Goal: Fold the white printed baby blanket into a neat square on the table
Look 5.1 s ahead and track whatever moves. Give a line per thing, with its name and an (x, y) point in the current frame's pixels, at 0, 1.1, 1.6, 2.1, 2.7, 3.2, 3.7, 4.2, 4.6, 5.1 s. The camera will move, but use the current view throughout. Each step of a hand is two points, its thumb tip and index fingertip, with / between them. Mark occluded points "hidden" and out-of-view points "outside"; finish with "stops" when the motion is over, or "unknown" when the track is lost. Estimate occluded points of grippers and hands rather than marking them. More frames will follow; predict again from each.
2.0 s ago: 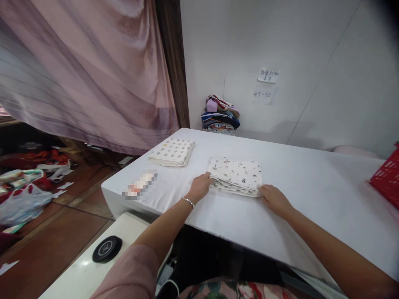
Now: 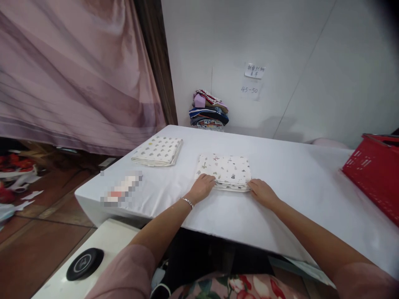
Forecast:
left hand: (212, 184)/(216, 186) (194, 186)/(198, 179) (197, 182)/(197, 179) (200, 180)/(196, 178) (194, 183)/(196, 180) (194, 184)/(198, 179) (206, 172)/(204, 172) (214, 177)/(211, 169) (214, 177)/(212, 169) (218, 163)/(213, 156)
right hand: (254, 190)/(248, 189) (253, 191)/(247, 186) (253, 191)/(247, 187) (253, 191)/(247, 186) (253, 191)/(247, 188) (252, 191)/(246, 188) (251, 190)/(246, 188) (244, 186)/(240, 180) (232, 170)/(236, 164) (233, 171)/(237, 165)

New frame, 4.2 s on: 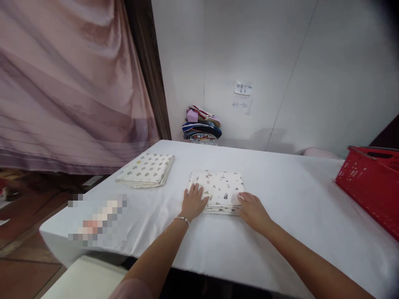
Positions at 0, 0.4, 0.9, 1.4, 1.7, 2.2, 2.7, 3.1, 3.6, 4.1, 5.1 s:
white printed baby blanket: (216, 191) (216, 191) (216, 191) (216, 191) (216, 191) (216, 191) (216, 191) (219, 192) (223, 193) (230, 196) (236, 201)
left hand: (207, 198)/(204, 189) (207, 198)/(205, 189) (211, 181)/(206, 174) (208, 183)/(202, 175) (209, 182)/(202, 175) (210, 182)/(204, 174) (210, 182)/(205, 174) (211, 182)/(205, 175) (196, 189)/(188, 183) (202, 182)/(196, 176) (217, 209)/(217, 215)
right hand: (239, 208)/(235, 201) (226, 189)/(231, 181) (227, 190)/(231, 182) (219, 182)/(222, 172) (219, 184)/(223, 176) (219, 183)/(223, 176) (215, 184)/(216, 176) (228, 178)/(230, 173) (232, 179)/(233, 175) (253, 193)/(255, 191) (223, 213)/(226, 216)

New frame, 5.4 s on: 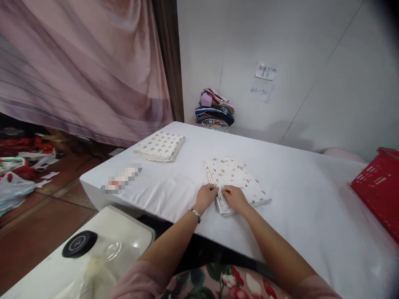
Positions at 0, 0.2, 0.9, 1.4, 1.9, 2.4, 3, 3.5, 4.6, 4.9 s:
left hand: (217, 188)/(216, 193) (216, 188)/(216, 194) (216, 189)/(216, 195) (216, 187)/(215, 196) (218, 188)/(216, 195) (215, 174)/(212, 176) (215, 170)/(213, 173) (213, 170)/(211, 172) (205, 163)/(205, 167) (208, 162)/(207, 162)
right hand: (225, 191)/(222, 195) (223, 192)/(224, 195) (222, 196)/(223, 197) (224, 196)/(223, 199) (220, 203)/(218, 203) (219, 210)/(214, 200) (215, 214)/(211, 205) stops

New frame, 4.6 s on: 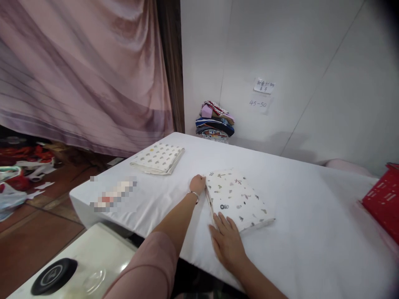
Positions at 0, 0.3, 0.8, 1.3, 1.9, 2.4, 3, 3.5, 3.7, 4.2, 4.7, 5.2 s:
white printed baby blanket: (238, 199) (237, 199) (236, 198) (234, 197) (233, 200) (233, 202) (244, 200) stops
left hand: (204, 177)/(204, 181) (207, 177)/(206, 176) (219, 192)/(217, 184) (222, 194)/(221, 185) (231, 213)/(232, 200) (233, 216)/(232, 201) (244, 235)/(247, 217) (206, 190)/(207, 181) (210, 188)/(212, 180) (210, 190)/(217, 182) (210, 185)/(214, 182) (208, 186)/(211, 185)
right hand: (215, 238)/(209, 228) (215, 238)/(209, 227) (214, 237)/(209, 227) (217, 249)/(210, 232) (238, 240)/(228, 229) (259, 206)/(262, 200) (242, 219)/(241, 206) (237, 232)/(239, 214) stops

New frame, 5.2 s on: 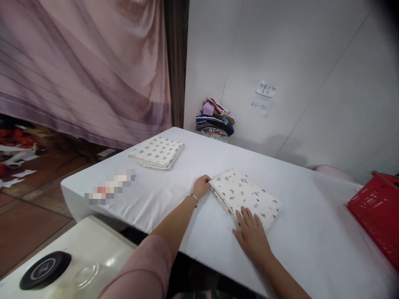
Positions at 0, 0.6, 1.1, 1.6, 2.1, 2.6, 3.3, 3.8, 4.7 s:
white printed baby blanket: (244, 199) (247, 199) (246, 200) (240, 206) (240, 207) (240, 208) (230, 197) stops
left hand: (209, 183)/(211, 182) (223, 186)/(224, 179) (219, 182)/(221, 179) (211, 203)/(211, 196) (228, 199)/(224, 186) (228, 198)/(224, 186) (214, 195)/(211, 184) (215, 195)/(212, 186) (217, 214)/(220, 209)
right hand: (236, 229)/(236, 212) (236, 229)/(235, 212) (239, 230)/(237, 214) (261, 244)/(255, 228) (257, 207)/(264, 200) (259, 216)/(262, 206) (255, 209)/(252, 199) (245, 218)/(240, 208) (249, 222)/(242, 211)

